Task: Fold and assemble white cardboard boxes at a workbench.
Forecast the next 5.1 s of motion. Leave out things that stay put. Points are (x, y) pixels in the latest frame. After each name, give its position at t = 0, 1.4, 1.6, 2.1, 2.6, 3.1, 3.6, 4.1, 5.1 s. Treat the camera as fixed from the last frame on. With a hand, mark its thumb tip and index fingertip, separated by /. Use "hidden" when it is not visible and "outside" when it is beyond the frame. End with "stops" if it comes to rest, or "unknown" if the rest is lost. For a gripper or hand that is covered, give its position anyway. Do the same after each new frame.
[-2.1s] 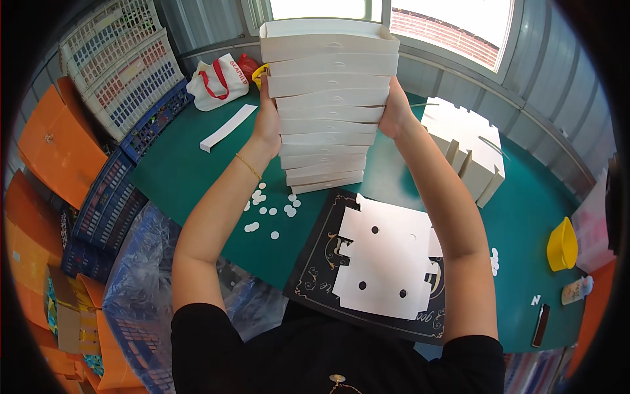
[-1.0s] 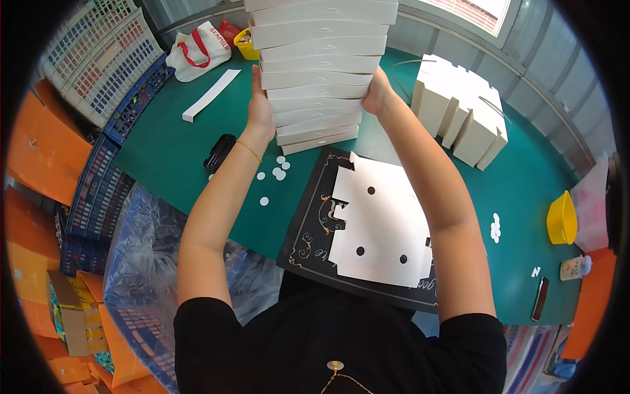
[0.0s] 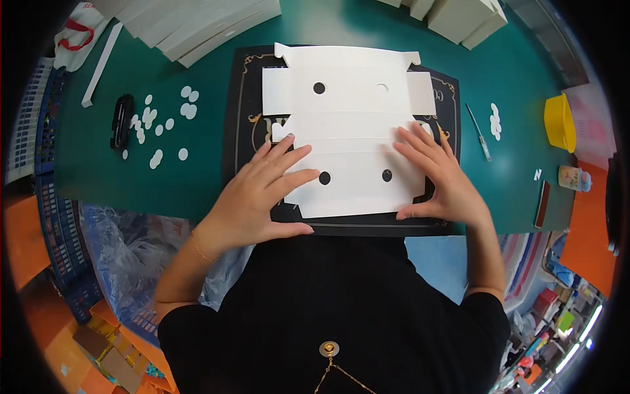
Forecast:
thin metal pick tool with clear handle: (480, 138) (480, 138) (480, 138) (478, 132) (446, 93) (384, 92) (381, 92) (369, 86) (359, 91)
left hand: (303, 226)/(315, 176) (320, 214)/(327, 193) (336, 210)/(341, 200) (335, 217)/(339, 208) (358, 65)/(361, 49) (352, 64)/(355, 63) (344, 63)/(341, 66) (359, 64)/(357, 67) (337, 68)/(330, 63)
right hand: (401, 213)/(399, 143) (376, 211)/(376, 196) (377, 209)/(378, 195) (479, 136)/(484, 131) (447, 103)/(449, 95) (394, 107)/(389, 90) (394, 111)/(389, 93) (382, 113)/(375, 86) (377, 124)/(366, 91)

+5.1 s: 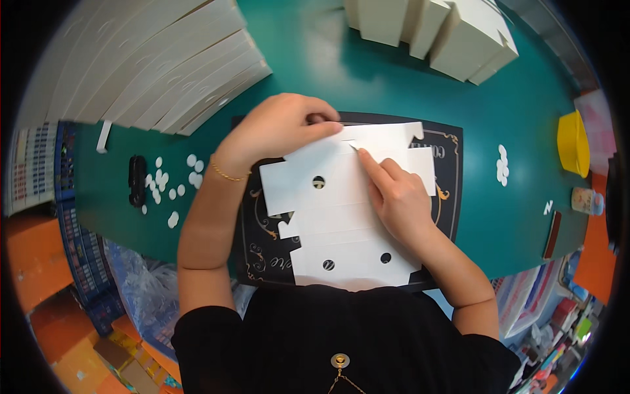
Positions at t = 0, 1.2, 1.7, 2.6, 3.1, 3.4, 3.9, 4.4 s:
thin metal pick tool with clear handle: (357, 151) (289, 178) (288, 194) (382, 166) (406, 163) stops
left hand: (332, 131)/(327, 122) (273, 184)/(275, 174) (275, 197)/(273, 174) (384, 172)/(393, 173) (389, 168)/(395, 159) (387, 170)/(394, 163) (389, 173)/(393, 167) (392, 173)/(396, 167)
right hand: (377, 182)/(363, 152) (325, 191)/(300, 175) (319, 202)/(294, 192) (421, 187)/(426, 176) (420, 171)/(423, 155) (422, 173)/(425, 156) (422, 178)/(430, 166) (423, 172)/(431, 161)

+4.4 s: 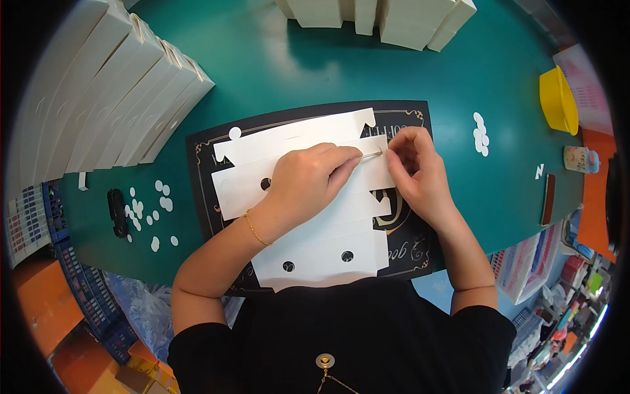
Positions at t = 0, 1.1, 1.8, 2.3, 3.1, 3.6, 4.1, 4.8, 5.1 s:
thin metal pick tool with clear handle: (365, 156) (370, 177) (373, 178) (431, 133) (434, 167) stops
left hand: (352, 163)/(356, 157) (356, 183)/(359, 178) (358, 185)/(363, 176) (430, 142)/(441, 117) (296, 300)/(300, 260) (276, 266)/(276, 261) (288, 236)/(285, 212) (302, 255)/(304, 233) (299, 252)/(305, 237)
right hand: (388, 156)/(395, 143) (392, 169)/(397, 153) (394, 169)/(400, 156) (487, 120)/(486, 111) (365, 282)/(348, 241) (372, 269)/(365, 262) (335, 225)/(334, 215) (341, 243)/(337, 228) (342, 243)/(341, 235)

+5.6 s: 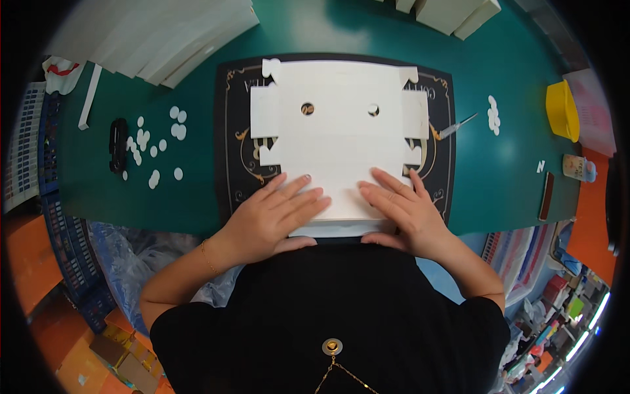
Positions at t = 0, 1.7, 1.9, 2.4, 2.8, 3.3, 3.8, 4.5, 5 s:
white die-cut box blank with round holes: (341, 148) (334, 141) (332, 149) (338, 137) (335, 129) (336, 130) (334, 134) (334, 155) (333, 154)
left hand: (310, 238)/(326, 205) (318, 214)/(310, 202) (319, 241)/(314, 208) (293, 183)/(290, 168) (301, 155)/(292, 136) (302, 173)/(287, 142) (292, 176)/(293, 157) (281, 210)/(307, 188) (273, 177)/(299, 168)
right hand: (369, 235)/(362, 196) (379, 217)/(379, 195) (395, 218)/(390, 199) (397, 189)/(391, 162) (380, 158)/(378, 138) (383, 167)/(385, 146) (389, 166)/(385, 149) (408, 199)/(373, 172) (401, 172)/(384, 161)

